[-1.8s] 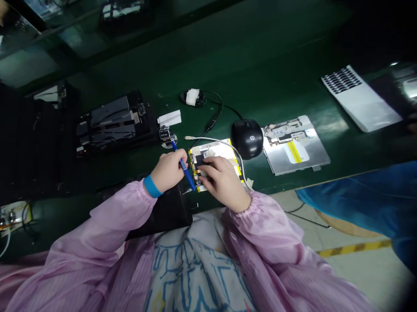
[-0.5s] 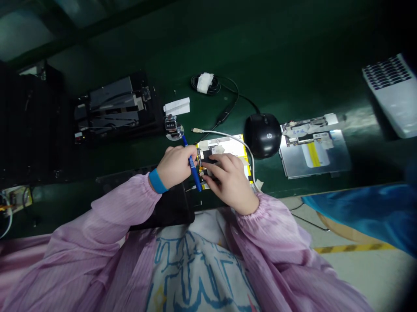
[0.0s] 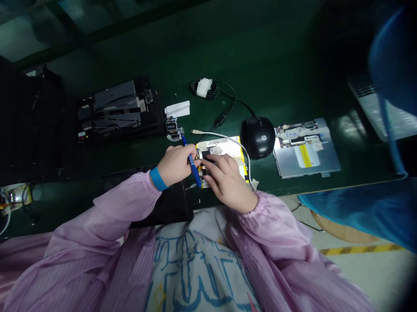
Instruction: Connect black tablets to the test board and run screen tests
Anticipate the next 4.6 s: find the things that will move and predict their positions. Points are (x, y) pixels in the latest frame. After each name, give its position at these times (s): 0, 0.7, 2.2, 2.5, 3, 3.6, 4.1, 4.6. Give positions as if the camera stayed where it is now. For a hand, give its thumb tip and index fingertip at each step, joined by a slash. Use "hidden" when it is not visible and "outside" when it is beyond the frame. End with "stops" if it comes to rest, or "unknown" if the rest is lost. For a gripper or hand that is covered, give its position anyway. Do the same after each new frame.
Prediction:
blue marker pen: (192, 161) (191, 173) (188, 171) (95, 176) (88, 199) (76, 208) (81, 207) (81, 209)
black tablet: (160, 202) (160, 202) (160, 202) (160, 202) (144, 200) (141, 204) stops
left hand: (197, 162)/(192, 161) (197, 171)/(192, 173) (198, 173)/(190, 171) (115, 170)/(105, 169) (98, 193)/(89, 196) (87, 195)/(86, 201) (89, 195)/(90, 201) (86, 195)/(92, 200)
right hand: (205, 176)/(199, 162) (219, 169)/(212, 169) (209, 177)/(202, 168) (211, 167)/(209, 158) (204, 167)/(203, 151) (158, 199)/(164, 175) (139, 253)/(133, 237) (143, 239)/(121, 228)

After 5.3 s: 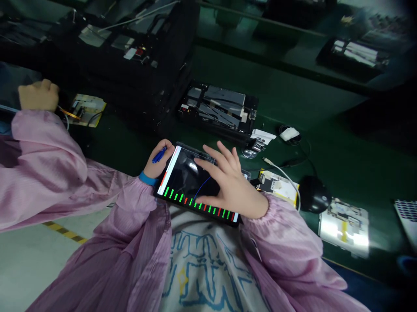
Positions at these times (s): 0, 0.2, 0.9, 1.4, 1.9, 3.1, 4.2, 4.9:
black tablet: (201, 185) (202, 184) (203, 182) (206, 185) (210, 185) (214, 186) (213, 186) (209, 183)
clear protective film: hidden hidden hidden (207, 185) (264, 212) (215, 247) (330, 158) (227, 183)
left hand: (176, 145)/(170, 153) (176, 144)/(170, 153) (174, 147)/(168, 153) (170, 150)/(168, 152) (173, 152)/(167, 152) (176, 158)/(168, 152) (177, 158)/(167, 152) (172, 152)/(169, 152)
right hand: (194, 201)/(194, 162) (191, 187)/(188, 166) (185, 145)/(181, 145) (189, 153)/(189, 154) (311, 192)/(312, 193) outside/(178, 282) (340, 165)/(347, 160) (217, 219)/(224, 185)

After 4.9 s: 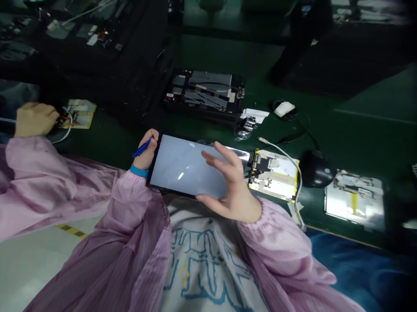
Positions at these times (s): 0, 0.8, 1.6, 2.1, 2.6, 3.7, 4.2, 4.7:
blue marker pen: (143, 147) (146, 145) (146, 145) (145, 146) (145, 146) hidden (154, 136) (158, 136)
white USB cable: (290, 158) (290, 158) (290, 158) (290, 158) (290, 158) (297, 164) (304, 168) (306, 168)
right hand: (198, 197)/(203, 163) (238, 192)/(249, 163) (234, 199)/(246, 165) (234, 193)/(258, 159) (203, 199)/(195, 188) (258, 138)/(258, 137) (258, 176)/(258, 178) (259, 178)/(254, 179)

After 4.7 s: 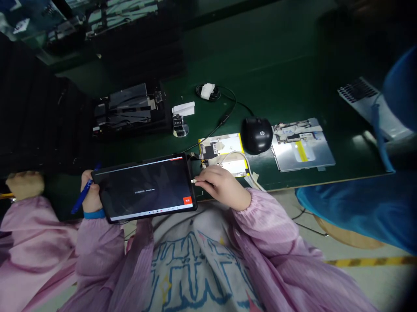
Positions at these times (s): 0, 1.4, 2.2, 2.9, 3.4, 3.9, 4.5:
white USB cable: (231, 154) (224, 171) (220, 161) (222, 160) (223, 159) (227, 158) (222, 154)
left hand: (99, 182)/(96, 181) (87, 189)/(93, 184) (90, 189)/(91, 184) (100, 184)/(93, 183) (109, 180)/(97, 184) (102, 182)/(90, 185) (105, 181)/(92, 184)
right hand: (196, 182)/(195, 183) (190, 187)/(189, 189) (187, 181)/(186, 178) (189, 177)/(191, 180) (192, 180)/(195, 185) (193, 175)/(194, 175) (190, 173)/(195, 177)

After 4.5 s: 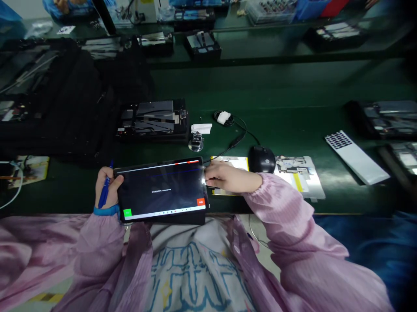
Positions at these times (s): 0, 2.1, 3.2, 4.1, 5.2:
right hand: (205, 183)/(208, 187) (215, 159)/(208, 157) (210, 184)/(205, 180) (209, 185)/(207, 183) (205, 190)/(202, 189)

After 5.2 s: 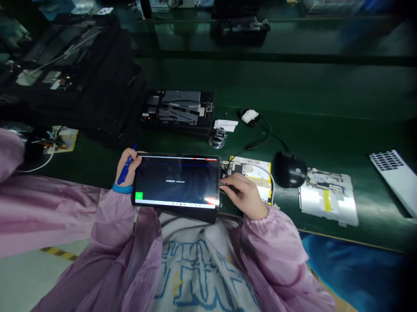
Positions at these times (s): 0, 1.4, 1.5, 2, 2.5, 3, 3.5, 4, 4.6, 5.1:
blue marker pen: (126, 166) (125, 169) (125, 169) (126, 167) (123, 166) (121, 164) (123, 161) (121, 162) stops
left hand: (142, 157)/(133, 161) (135, 159)/(133, 163) (135, 159)/(134, 163) (136, 158)/(135, 162) (135, 158)/(133, 161) (133, 156)/(132, 160) (135, 151)/(133, 158) unknown
right hand: (221, 186)/(218, 184) (142, 229)/(138, 206) (161, 218)/(160, 197) (191, 218)/(183, 207) (240, 175)/(228, 170) (234, 167)/(228, 165) (233, 164)/(228, 164) (229, 166)/(223, 162) (228, 165)/(227, 155) (228, 166)/(229, 156)

